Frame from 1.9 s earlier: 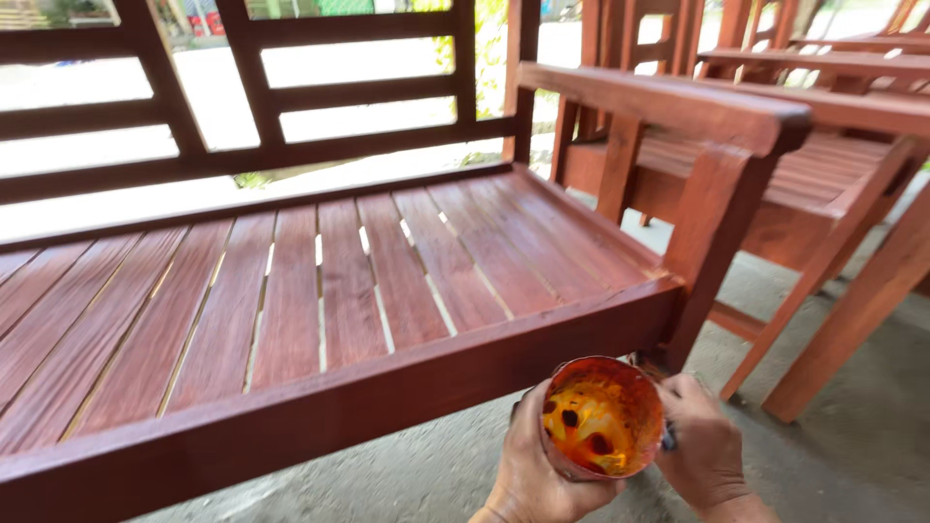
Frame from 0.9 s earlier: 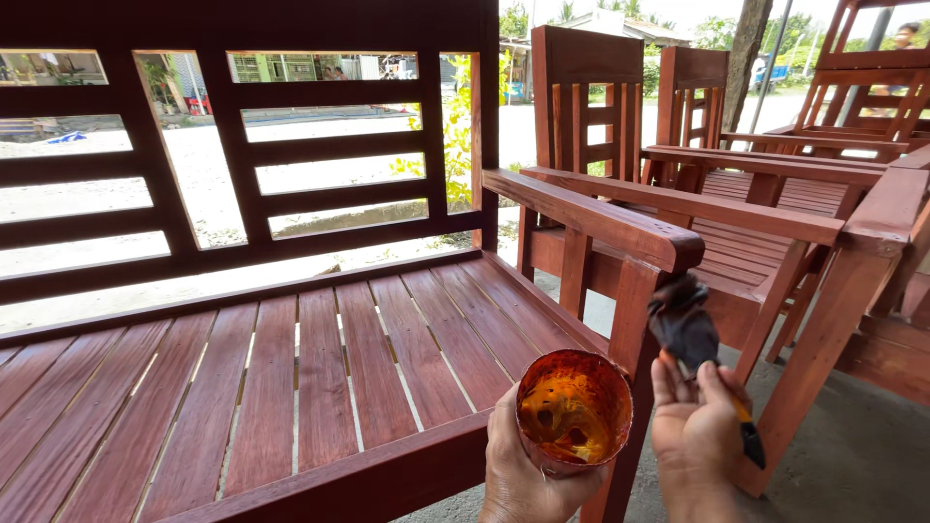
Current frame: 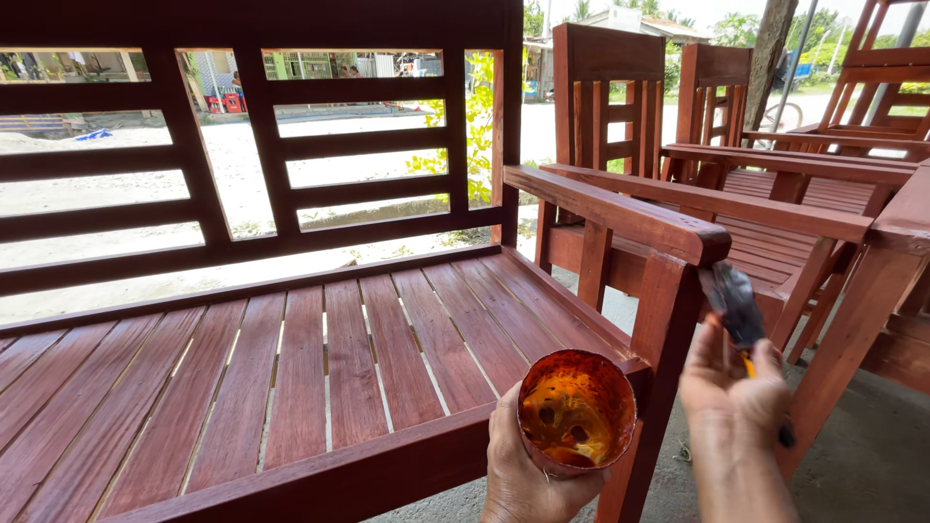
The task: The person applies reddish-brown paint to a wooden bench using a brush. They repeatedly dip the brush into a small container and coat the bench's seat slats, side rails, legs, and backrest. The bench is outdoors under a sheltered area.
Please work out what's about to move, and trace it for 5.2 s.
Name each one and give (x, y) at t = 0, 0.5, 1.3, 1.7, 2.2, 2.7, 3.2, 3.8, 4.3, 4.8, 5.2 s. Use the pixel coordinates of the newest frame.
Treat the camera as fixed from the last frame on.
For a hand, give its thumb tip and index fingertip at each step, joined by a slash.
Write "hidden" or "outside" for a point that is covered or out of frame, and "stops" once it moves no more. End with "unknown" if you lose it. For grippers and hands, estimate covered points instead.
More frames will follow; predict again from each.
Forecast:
small round paint container: (575, 413) (574, 424) (586, 502) outside outside (597, 519) (598, 470) (579, 442) (589, 457) (562, 508) outside
paintbrush with orange and black handle: (745, 337) (732, 371) outside outside outside (689, 516) (741, 368) (762, 353) outside outside hidden
left hand: (603, 470)/(537, 377) (610, 475)/(540, 386) outside/(548, 463) outside/(554, 481) outside/(543, 487) outside/(556, 471) outside/(563, 423) (615, 503)/(542, 402) (621, 511)/(552, 419) outside/(526, 473) outside/(507, 495)
right hand: (773, 348)/(767, 339) (746, 377)/(760, 378) outside outside outside (678, 497)/(695, 499) (733, 358)/(755, 358) (763, 361)/(788, 362) (655, 519)/(662, 517) outside outside

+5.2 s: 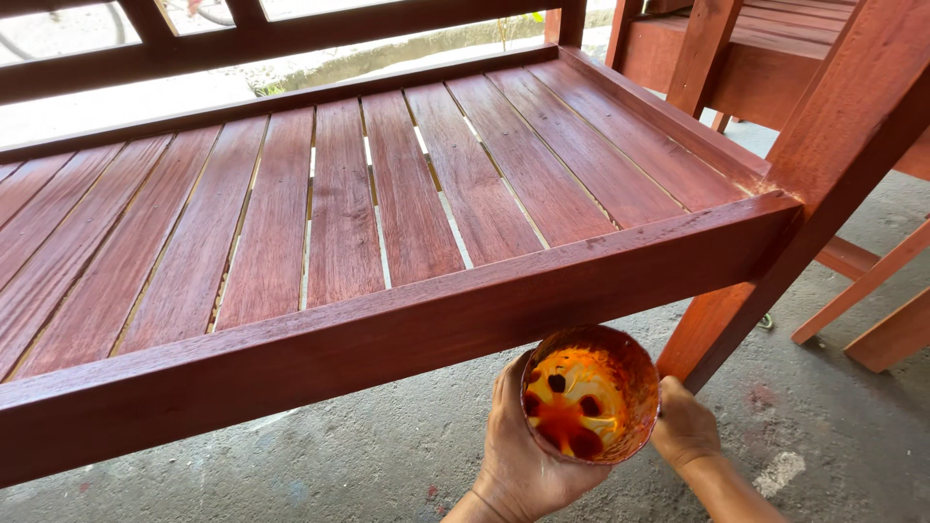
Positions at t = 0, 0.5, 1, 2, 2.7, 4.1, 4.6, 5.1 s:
small round paint container: (590, 395) (624, 393) (780, 335) outside outside outside outside outside
paintbrush with orange and black handle: hidden hidden hidden (892, 98) (645, 34) (781, 97) (903, 154) (885, 220)
left hand: (613, 454)/(548, 353) (644, 445)/(574, 337) (860, 430)/(714, 260) outside outside outside outside outside
right hand: (631, 397)/(652, 386) (629, 388)/(627, 353) (687, 352)/(672, 322) outside/(907, 132) (663, 52)/(648, 43) (782, 115)/(776, 108) outside outside

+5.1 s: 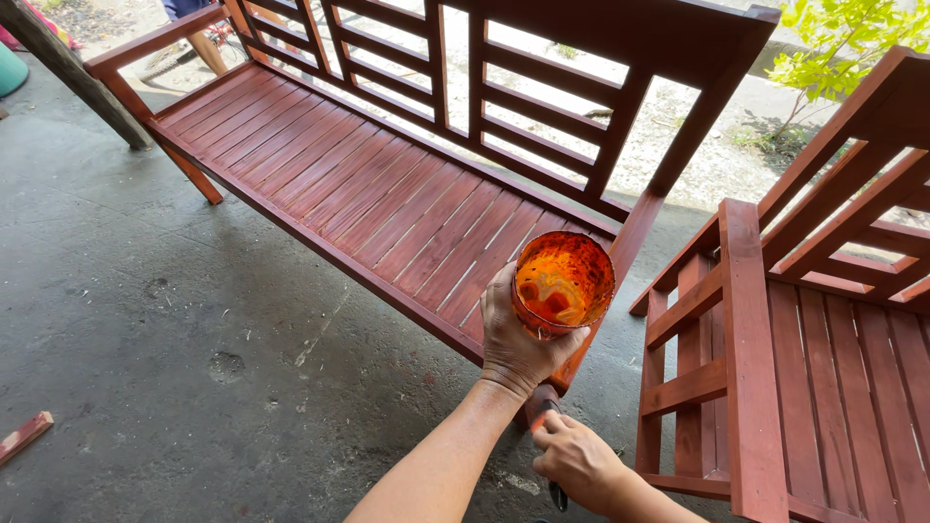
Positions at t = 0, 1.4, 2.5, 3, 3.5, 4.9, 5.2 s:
small round paint container: (562, 283) (556, 288) (597, 257) (661, 163) (619, 165) (591, 201) (617, 182)
paintbrush with orange and black handle: (548, 429) (699, 304) (632, 267) (807, 154) (816, 91) (677, 216) (751, 136)
left hand: (584, 331)/(520, 262) (577, 327)/(512, 260) (608, 306)/(597, 244) (668, 206)/(649, 140) (630, 197)/(603, 149) (605, 236)/(568, 185) (629, 218)/(600, 164)
right hand: (552, 474)/(557, 476) (688, 319)/(690, 306) (633, 302)/(613, 290) (827, 157)/(841, 150) (803, 110)/(806, 102) (689, 240)/(673, 225) (756, 153)/(743, 138)

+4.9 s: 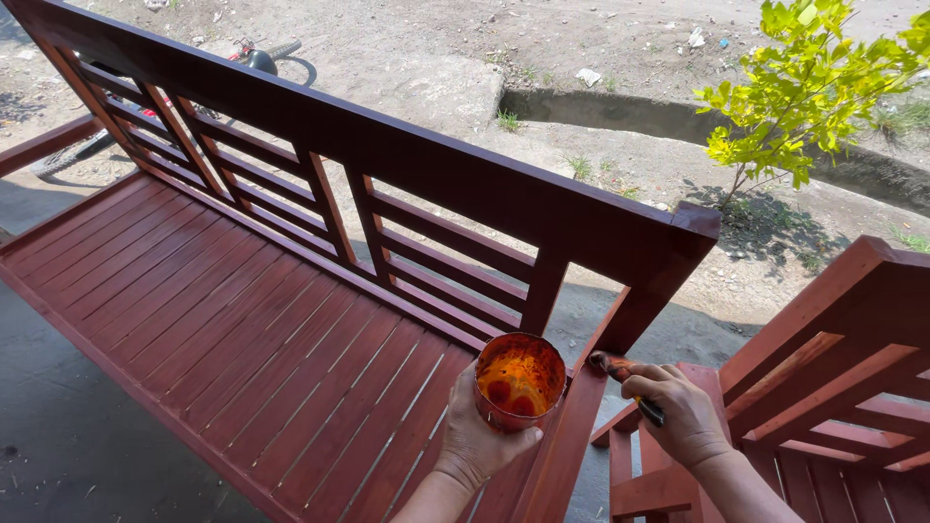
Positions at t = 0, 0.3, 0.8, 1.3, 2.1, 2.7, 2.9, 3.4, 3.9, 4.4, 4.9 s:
small round paint container: (519, 381) (546, 365) (532, 366) (515, 380) (530, 391) (543, 387) (543, 379) (559, 334) (541, 321) (537, 329) (504, 372)
paintbrush with orange and black handle: (628, 378) (705, 323) (688, 324) (617, 396) (612, 391) (614, 386) (620, 357) (742, 251) (713, 226) (701, 313) (615, 379)
left hand: (539, 432)/(489, 359) (565, 418)/(523, 341) (551, 417)/(509, 345) (536, 430)/(486, 360) (550, 442)/(504, 369) (562, 441)/(515, 362) (561, 433)/(515, 355) (578, 386)/(537, 312) (566, 372)/(519, 300) (565, 383)/(517, 307) (528, 425)/(476, 357)
right hand: (647, 410)/(625, 391) (714, 344)/(696, 328) (678, 364)/(664, 354) (618, 429)/(605, 414) (616, 407)/(613, 403) (608, 392)/(602, 388) (631, 371)/(619, 365) (750, 268)/(738, 256) (725, 246)/(704, 238) (695, 330)/(689, 325) (617, 388)/(614, 383)

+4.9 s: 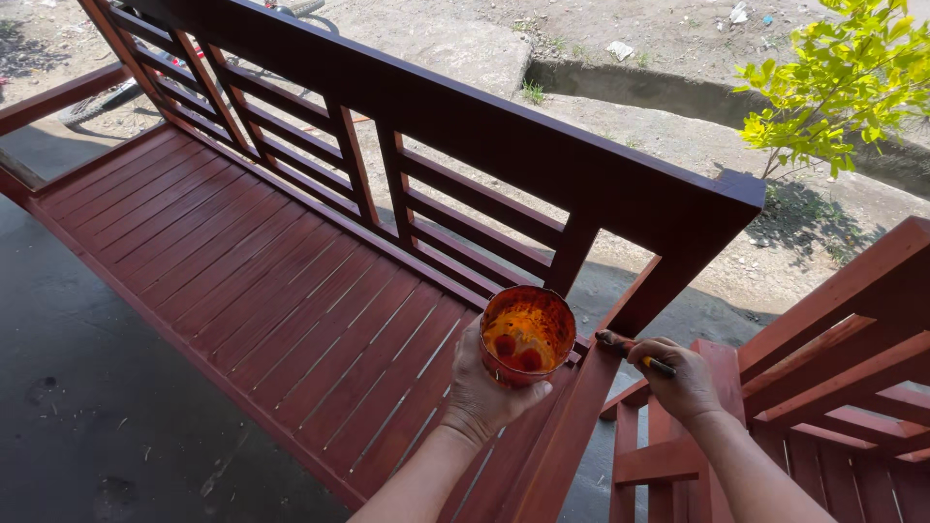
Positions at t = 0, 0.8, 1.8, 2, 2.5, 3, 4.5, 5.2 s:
small round paint container: (526, 334) (553, 386) (493, 513) outside (446, 456) (487, 283) (297, 103) (452, 152)
paintbrush with orange and black handle: (634, 352) (587, 458) outside outside outside (686, 368) (396, 153) (725, 351)
left hand: (547, 387)/(499, 317) (569, 449)/(517, 361) outside/(447, 483) outside/(440, 495) outside/(404, 424) (504, 339)/(462, 253) (322, 145)/(280, 88) (467, 198)/(432, 129)
right hand: (636, 360)/(633, 355) (583, 475)/(581, 474) outside outside outside (680, 357)/(688, 360) (385, 168)/(385, 158) (714, 354)/(725, 352)

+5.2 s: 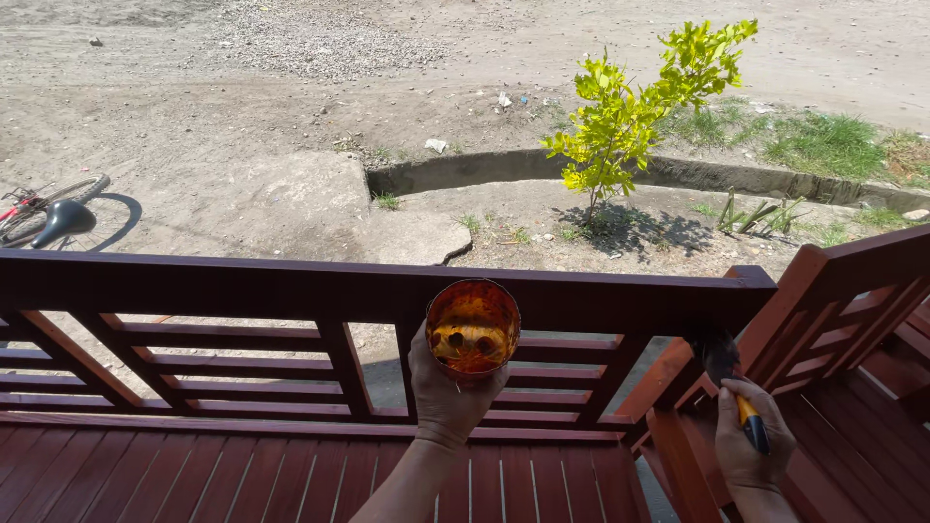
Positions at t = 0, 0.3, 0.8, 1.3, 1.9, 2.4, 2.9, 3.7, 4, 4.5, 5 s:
small round paint container: (472, 328) (412, 332) (196, 330) (218, 318) (453, 307) (379, 303) (257, 297) (417, 300) (425, 295) (429, 297) (449, 308)
paintbrush with orange and black handle: (732, 384) (701, 366) (411, 349) (363, 345) (748, 363) (655, 324) (366, 350) (713, 389) (653, 367) (629, 371) (682, 410)
left hand: (505, 363)/(444, 316) (449, 369)/(381, 318) (242, 363)/(158, 318) (265, 351)/(178, 312) (487, 350)/(420, 291) (417, 344)/(346, 288) (296, 339)/(230, 281) (449, 337)/(385, 283) (457, 331)/(394, 277) (464, 334)/(401, 280) (479, 350)/(420, 291)
right hand: (728, 390)/(732, 384) (688, 352)/(696, 353) (391, 336)/(406, 334) (358, 359)/(354, 348) (742, 363)/(743, 362) (638, 325)/(646, 322) (354, 371)/(352, 360) (710, 383)/(712, 382) (644, 350)/(656, 354) (617, 357)/(625, 358) (693, 427)/(695, 413)

